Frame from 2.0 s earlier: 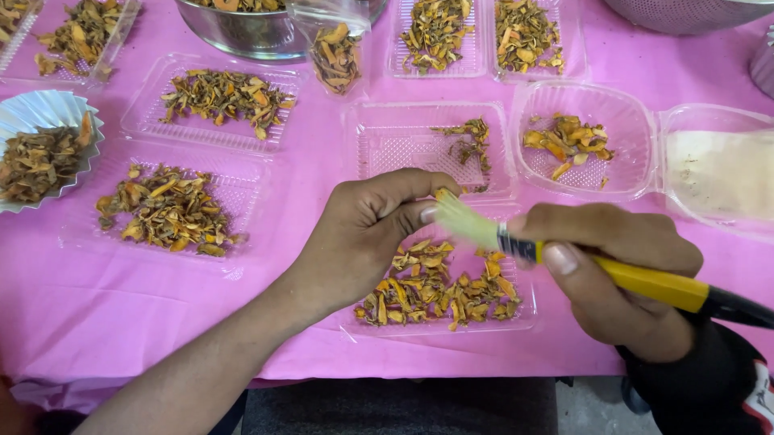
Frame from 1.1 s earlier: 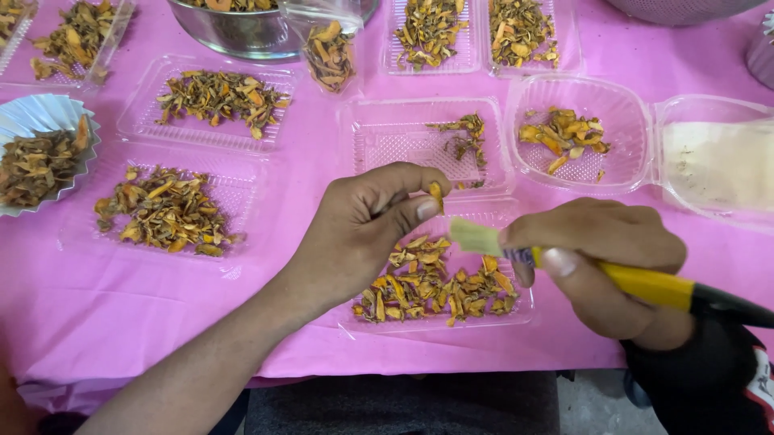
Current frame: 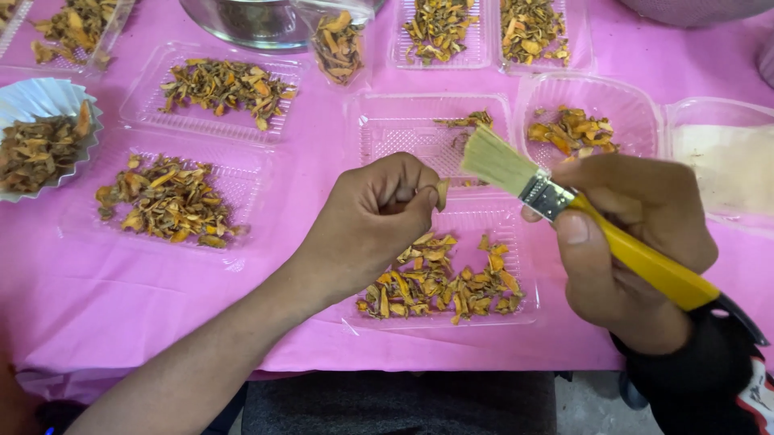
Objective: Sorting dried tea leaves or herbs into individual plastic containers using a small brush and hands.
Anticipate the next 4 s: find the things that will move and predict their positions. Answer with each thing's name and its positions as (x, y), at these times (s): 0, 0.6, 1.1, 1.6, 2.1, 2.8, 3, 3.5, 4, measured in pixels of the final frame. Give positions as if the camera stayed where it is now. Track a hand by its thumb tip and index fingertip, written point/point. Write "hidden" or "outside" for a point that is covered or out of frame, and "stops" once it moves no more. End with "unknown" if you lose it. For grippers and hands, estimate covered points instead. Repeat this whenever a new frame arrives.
yellow-handled paintbrush: (611, 239) (593, 258) (514, 213) (644, 110) (560, 240) (532, 252) (528, 263) (530, 262) (598, 288)
dried orange herb piece: (441, 193) (442, 196) (461, 209) hidden hidden hidden hidden hidden hidden
dried orange herb piece: hidden hidden hidden hidden hidden (473, 233) (467, 242) (460, 229) (452, 204)
left hand: (434, 195)/(422, 216) (434, 188)/(430, 209) (452, 214)/(448, 231) (454, 253)/(427, 263) (440, 250)/(426, 262) (459, 236)/(456, 255) (464, 240)/(475, 247) (449, 231)/(457, 246) (442, 204)/(434, 223)
right hand: (555, 207)/(546, 189) (540, 227)/(529, 196) (468, 211)/(473, 197) (624, 99)/(627, 100) (524, 264)/(495, 255) (494, 261)/(482, 242) (497, 276)/(479, 252) (483, 267)/(471, 243) (532, 253)/(511, 242)

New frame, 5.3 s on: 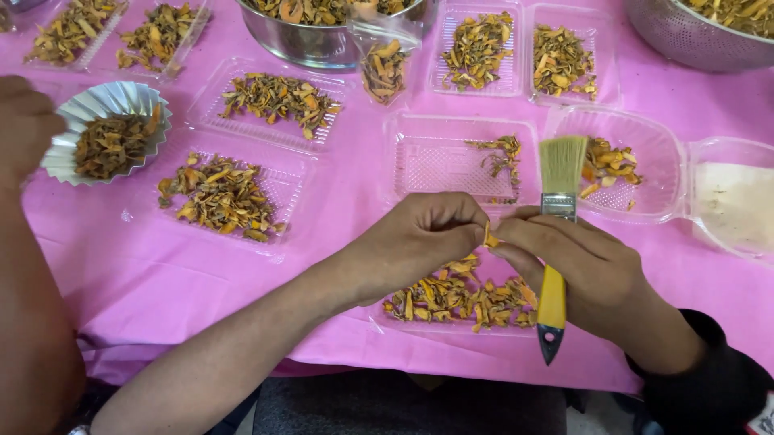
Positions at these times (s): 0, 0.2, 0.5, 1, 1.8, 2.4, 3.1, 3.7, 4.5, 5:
yellow-handled paintbrush: (555, 251) (578, 254) (568, 257) (614, 278) (621, 295) (547, 247) (668, 155) (552, 248) (563, 245) (571, 280)
dried orange herb piece: (489, 236) (508, 247) (504, 242) (484, 209) (485, 204) (501, 233) hidden hidden hidden hidden
dried orange herb piece: hidden hidden hidden hidden hidden hidden hidden (497, 245) (495, 233) (469, 197)
left hand: (479, 234)/(483, 249) (484, 232)/(482, 234) (487, 252)/(487, 259) (475, 218)/(466, 233) (476, 214)/(469, 230) (492, 242)/(486, 259) (437, 270)/(443, 274) (489, 251)/(480, 263) (478, 243)/(477, 250) (460, 213)/(440, 218)
right hand: (503, 248)/(503, 231) (511, 249)/(516, 237) (511, 253)/(512, 237) (595, 247)/(580, 218) (593, 267)/(570, 239) (503, 243)/(505, 217) (634, 134)/(634, 144) (507, 248)/(503, 237) (515, 234)/(510, 229) (552, 276)/(549, 242)

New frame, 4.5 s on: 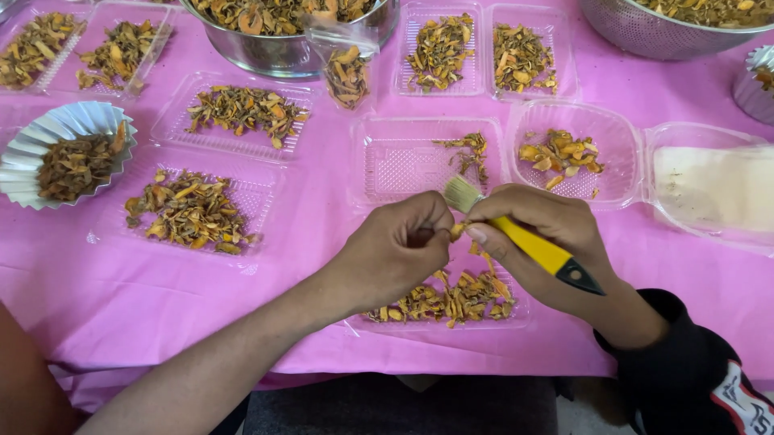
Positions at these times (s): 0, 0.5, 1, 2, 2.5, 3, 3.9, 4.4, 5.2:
yellow-handled paintbrush: (520, 237) (534, 270) (523, 293) (516, 293) (502, 243) (490, 258) (571, 285) (575, 289) (587, 304)
dried orange herb piece: (457, 230) (431, 197) (432, 196) (437, 199) (452, 225) (456, 224) (440, 212) (443, 218) (439, 213)
left hand: (444, 240)/(442, 248) (424, 212)/(403, 219) (425, 213)/(408, 222) (425, 219)/(410, 227) (440, 240)/(433, 240) (447, 230)/(448, 234) (435, 237)/(429, 239) (434, 220)/(422, 230) (428, 221)/(427, 230)
right hand: (474, 230)/(469, 225) (516, 268)/(511, 235) (501, 273)/(489, 257) (494, 266)/(477, 255) (465, 232)/(469, 222) (470, 244)/(474, 242) (542, 260)/(518, 230) (548, 272)/(530, 228) (545, 278)/(515, 274)

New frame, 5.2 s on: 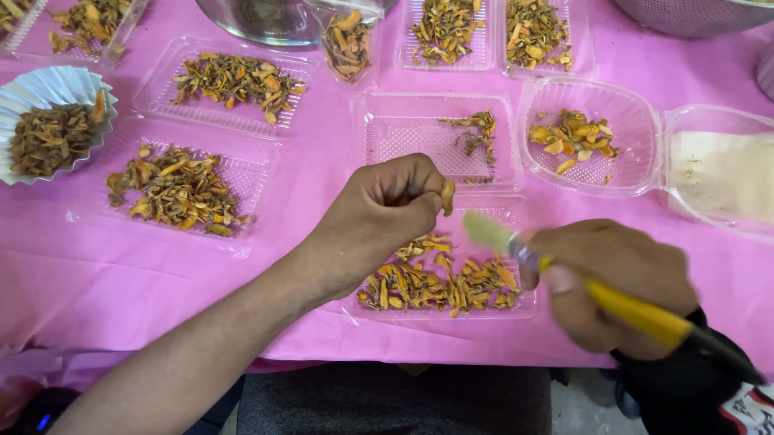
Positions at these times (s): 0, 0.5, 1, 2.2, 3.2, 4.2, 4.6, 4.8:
yellow-handled paintbrush: (605, 296) (545, 231) (632, 132) (531, 235) (527, 265) (581, 262) (567, 277) (567, 260)
dried orange herb piece: (447, 196) (480, 229) (584, 129) hidden hidden hidden hidden hidden
dried orange herb piece: hidden hidden hidden (456, 240) (467, 226) (454, 212) stops
left hand: (435, 203)/(434, 214) (465, 233)/(460, 248) (441, 253)/(430, 257) (447, 248)/(434, 252) (460, 221)/(459, 236) (444, 211)/(428, 223) stops
right hand: (560, 268)/(526, 263) (477, 242)/(491, 216) (582, 130)/(591, 126) (470, 246)/(468, 236) (470, 238)/(474, 231) (556, 255)/(539, 222) (534, 265)/(516, 242) (544, 255)/(533, 221)

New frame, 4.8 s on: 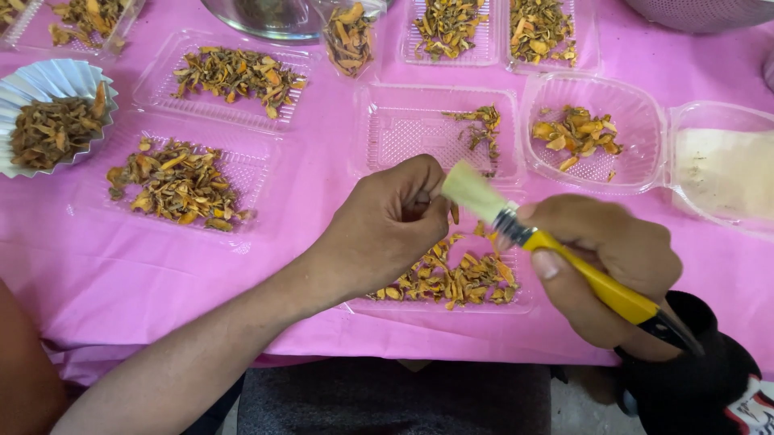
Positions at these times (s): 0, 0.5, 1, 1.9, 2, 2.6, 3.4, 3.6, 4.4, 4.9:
yellow-handled paintbrush: (568, 256) (607, 273) (535, 250) (584, 260) (577, 254) (563, 272) (565, 280) (540, 222) (637, 136) (538, 236)
dried orange herb piece: (453, 209) (449, 206) (475, 215) (455, 203) (454, 202) (453, 205) (443, 191) (464, 211) hidden hidden
left hand: (446, 205)/(430, 218) (439, 209)/(430, 220) (456, 209)/(461, 224) (450, 206)/(441, 222) (449, 207)/(440, 220) (449, 201)/(428, 215) (439, 197)/(419, 214) (451, 226)/(452, 233) (439, 248)/(425, 244) (445, 228)/(433, 224)
right hand: (545, 251)/(535, 217) (575, 239)/(522, 230) (494, 227)/(491, 219) (549, 248)/(546, 200) (550, 248)/(549, 199) (541, 256)/(531, 216) (534, 243)/(514, 241) (491, 230)/(493, 181) (617, 124)/(582, 118) (515, 275)/(489, 270)

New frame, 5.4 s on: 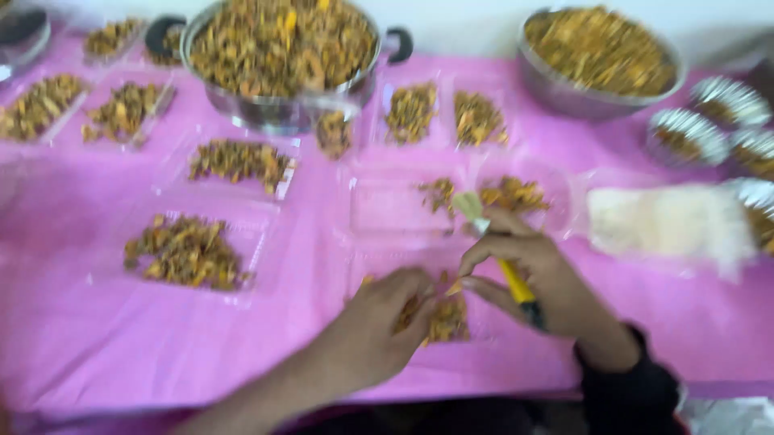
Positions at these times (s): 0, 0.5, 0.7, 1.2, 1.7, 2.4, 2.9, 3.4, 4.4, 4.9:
yellow-handled paintbrush: (501, 261) (498, 340) (506, 354) (478, 407) (449, 390) (450, 346) (467, 367) (464, 363) (473, 400) (474, 396)
dried orange herb piece: (453, 289) (433, 312) (448, 318) (414, 317) (398, 317) (413, 326) (422, 328) (419, 328) (405, 316) (405, 319)
left hand: (436, 304)/(423, 320) (424, 316)/(428, 328) (448, 318)/(444, 337) (414, 321)/(401, 338) (403, 317)/(394, 333) (412, 329)/(405, 340) (409, 333)/(410, 348) (420, 340)/(406, 351) (410, 336)/(402, 338) (405, 338)/(401, 335)
right hand: (464, 283)/(461, 279) (448, 328)/(454, 326) (456, 332)/(462, 336) (484, 428)/(502, 397) (442, 380)/(439, 378) (423, 337)/(419, 309) (433, 347)/(427, 339) (438, 357)/(419, 347) (456, 382)/(442, 365) (470, 387)/(460, 363)

